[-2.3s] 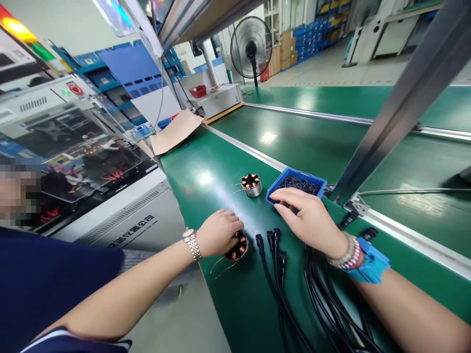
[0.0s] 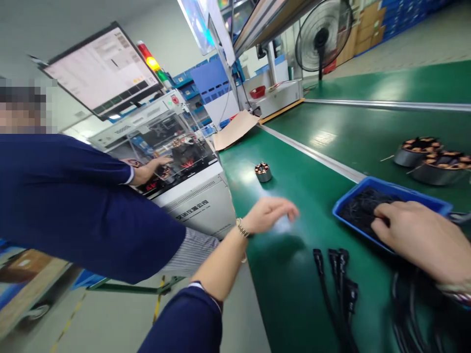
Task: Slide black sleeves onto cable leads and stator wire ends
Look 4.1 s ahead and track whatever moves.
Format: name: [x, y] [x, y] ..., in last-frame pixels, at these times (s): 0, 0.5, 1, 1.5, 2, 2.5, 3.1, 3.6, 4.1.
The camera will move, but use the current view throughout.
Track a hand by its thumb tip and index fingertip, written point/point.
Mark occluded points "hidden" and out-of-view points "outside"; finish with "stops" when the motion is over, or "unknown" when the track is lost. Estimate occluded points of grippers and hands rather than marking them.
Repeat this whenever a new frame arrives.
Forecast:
copper-wound stator: [263, 173] [266, 178] [295, 248] stops
left hand: [290, 205]/[291, 218] [265, 181]/[264, 179] [303, 267]/[301, 248] [305, 269]/[303, 251] [305, 269]/[303, 252] [303, 268]/[302, 251] stops

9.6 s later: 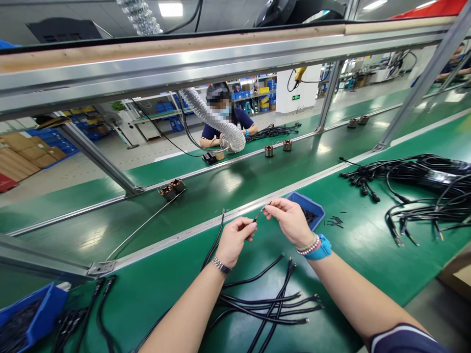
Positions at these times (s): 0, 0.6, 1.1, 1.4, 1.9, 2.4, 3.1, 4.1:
right hand: [266, 208]/[266, 208] [266, 208]/[266, 209] [261, 213]/[258, 215] [266, 208]/[258, 209] [262, 210]/[255, 209] [335, 209]/[337, 216] [299, 210]/[299, 214] [256, 235]/[257, 246]

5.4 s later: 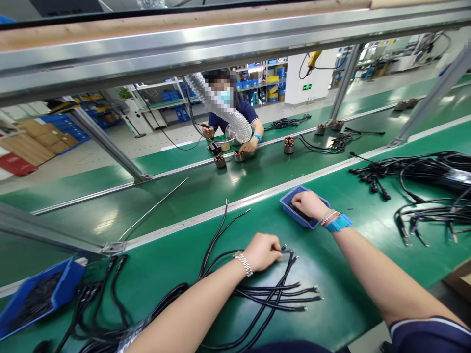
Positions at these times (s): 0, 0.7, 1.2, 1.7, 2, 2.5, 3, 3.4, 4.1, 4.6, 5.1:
black power cable: [220, 236] [237, 219] [237, 222] [244, 227] [243, 229] [242, 228] [243, 227] [245, 226] [245, 227] [244, 226] [243, 224]
black power cable: [214, 238] [235, 213] [239, 209] [247, 208] [245, 208] [244, 209] [245, 211] [246, 211] [247, 212] [245, 212] [239, 211]
small black sleeve: hidden hidden hidden [282, 200] [266, 204] [264, 204] [264, 202] [265, 203] [264, 204] [264, 208] [257, 210]
left hand: [282, 257]/[280, 257] [238, 219]/[234, 213] [247, 210]/[245, 213] [256, 211]/[254, 213] [255, 214]/[253, 213] [256, 215]/[254, 215] [255, 213]/[254, 218] [255, 213]/[255, 220] [256, 213]/[256, 220] [256, 213]/[254, 218] [256, 216]/[248, 215]
right hand: [293, 203]/[290, 206] [294, 207]/[292, 210] [301, 207]/[298, 210] [282, 202]/[283, 202] [268, 205]/[268, 204] [265, 206]/[265, 205] [267, 204]/[266, 203] [266, 204]/[265, 204] [267, 203]/[267, 203] [266, 206]/[267, 207] [262, 209]/[262, 210]

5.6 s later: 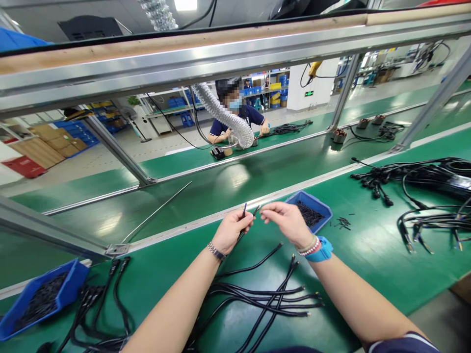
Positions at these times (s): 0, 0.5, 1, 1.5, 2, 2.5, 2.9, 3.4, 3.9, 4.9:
black power cable: [243, 214] [245, 215] [247, 218] [256, 227] [253, 213] [244, 220] [245, 219] [246, 220] stops
small black sleeve: hidden hidden hidden hidden hidden [273, 201] [269, 203] [259, 213] [261, 206] [261, 212]
left hand: [256, 216]/[252, 221] [257, 218]/[254, 224] [261, 222]/[257, 227] [267, 229]/[268, 228] [256, 218]/[257, 225] [257, 219]/[258, 219] [256, 219]/[257, 218] [255, 220]/[254, 220] [257, 220]/[258, 223] [258, 221]/[260, 221]
right hand: [263, 212]/[261, 212] [267, 206]/[265, 205] [264, 219]/[259, 202] [298, 209]/[300, 210] [300, 206]/[300, 209] [273, 203]/[274, 203] [269, 207]/[270, 205] [260, 215]/[261, 213] [267, 205]/[265, 202] [265, 212]/[265, 202]

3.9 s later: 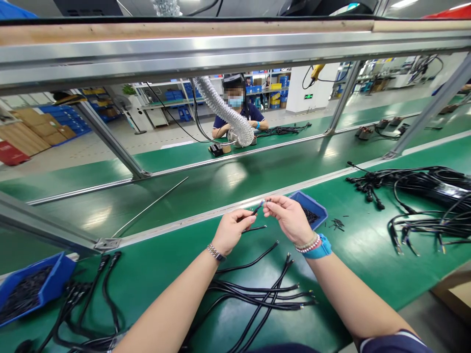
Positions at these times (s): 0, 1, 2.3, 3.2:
bundle of black power cables: [215, 287] [215, 287] [215, 287] [186, 327]
left hand: [256, 218]/[257, 221] [258, 219]/[259, 219] [258, 218]/[262, 222] [254, 332]/[254, 293]
right hand: [268, 204]/[266, 200] [265, 210]/[265, 201] [264, 214]/[262, 201] [263, 332]/[263, 321]

